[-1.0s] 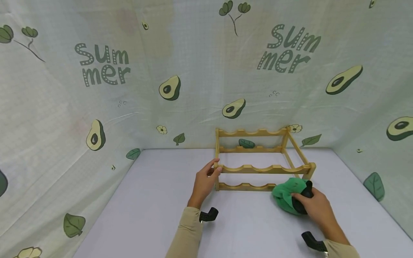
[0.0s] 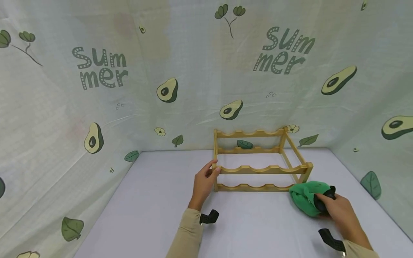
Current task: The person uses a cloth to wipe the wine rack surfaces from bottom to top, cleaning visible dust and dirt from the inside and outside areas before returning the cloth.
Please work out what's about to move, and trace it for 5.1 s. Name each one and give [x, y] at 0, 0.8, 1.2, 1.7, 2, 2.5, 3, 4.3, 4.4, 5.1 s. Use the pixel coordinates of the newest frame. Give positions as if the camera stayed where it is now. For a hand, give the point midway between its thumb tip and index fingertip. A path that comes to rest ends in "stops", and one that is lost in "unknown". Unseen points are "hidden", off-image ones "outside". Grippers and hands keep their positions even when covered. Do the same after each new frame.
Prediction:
green and black cloth: [310, 198] [319, 189] [323, 184] [326, 183] [324, 187] [318, 191] [317, 190] [321, 179] [320, 178] [302, 176]
right hand: [328, 197] [336, 186] [338, 183] [340, 182] [340, 186] [332, 194] [329, 194] [331, 183] [329, 182] [311, 181]

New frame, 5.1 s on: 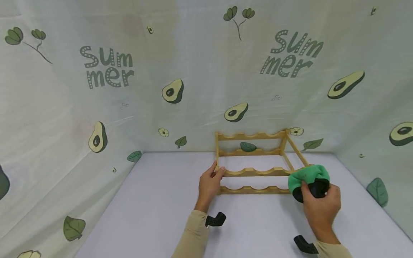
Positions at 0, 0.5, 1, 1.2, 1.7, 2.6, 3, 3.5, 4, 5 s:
green and black cloth: [308, 181] [296, 181] [286, 180] [280, 181] [269, 180] [256, 180] [249, 180] [233, 182] [231, 180] [251, 181]
right hand: [318, 186] [304, 186] [294, 184] [288, 184] [275, 183] [261, 181] [254, 182] [237, 183] [236, 182] [260, 182]

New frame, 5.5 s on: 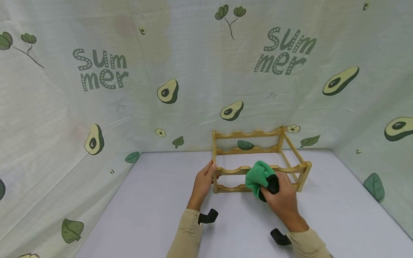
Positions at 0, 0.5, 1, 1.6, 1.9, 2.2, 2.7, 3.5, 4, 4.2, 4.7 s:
green and black cloth: [261, 180] [268, 180] [274, 181] [282, 180] [287, 181] [290, 180] [294, 180] [307, 180] [316, 179] [317, 179] [318, 173]
right hand: [270, 182] [278, 182] [285, 182] [294, 183] [300, 184] [302, 185] [306, 185] [319, 187] [329, 184] [330, 183] [331, 178]

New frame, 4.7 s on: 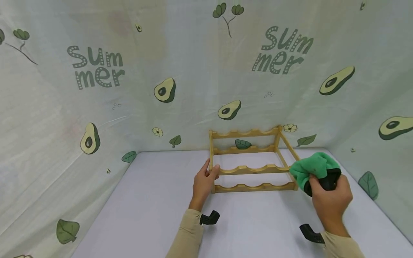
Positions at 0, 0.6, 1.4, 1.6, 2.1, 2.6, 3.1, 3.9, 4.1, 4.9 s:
green and black cloth: [315, 172] [296, 152] [276, 145] [271, 145] [258, 145] [247, 151] [241, 153] [228, 158] [224, 160] [218, 163]
wooden wine rack: [252, 160] [252, 161] [254, 166] [255, 168] [255, 169] [257, 172] stops
left hand: [215, 163] [213, 164] [210, 167] [210, 168] [210, 171] [210, 174] stops
right hand: [327, 176] [306, 155] [282, 143] [275, 141] [261, 143] [249, 151] [242, 151] [228, 158] [225, 159] [219, 161]

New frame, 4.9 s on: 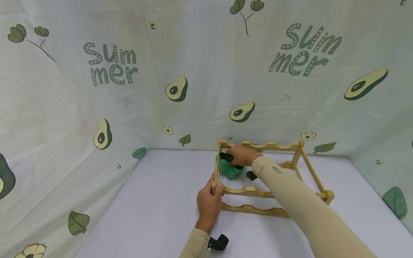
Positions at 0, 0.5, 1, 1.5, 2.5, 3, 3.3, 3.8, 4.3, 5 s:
green and black cloth: [228, 166] [231, 165] [236, 165] [242, 166] [259, 167] [266, 167] [274, 167] [279, 167] [276, 168] [270, 167]
right hand: [229, 163] [232, 165] [238, 165] [245, 166] [263, 166] [270, 166] [278, 166] [285, 163] [280, 164] [273, 164]

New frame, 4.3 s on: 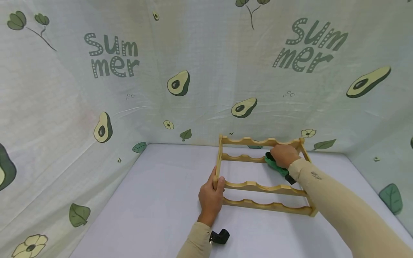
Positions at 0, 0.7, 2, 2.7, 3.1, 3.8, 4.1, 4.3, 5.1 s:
green and black cloth: [276, 164] [271, 163] [258, 161] [251, 160] [248, 161] [241, 161] [233, 161] [231, 161] [231, 154]
right hand: [281, 160] [274, 160] [258, 156] [250, 157] [247, 158] [239, 159] [232, 158] [231, 157] [234, 150]

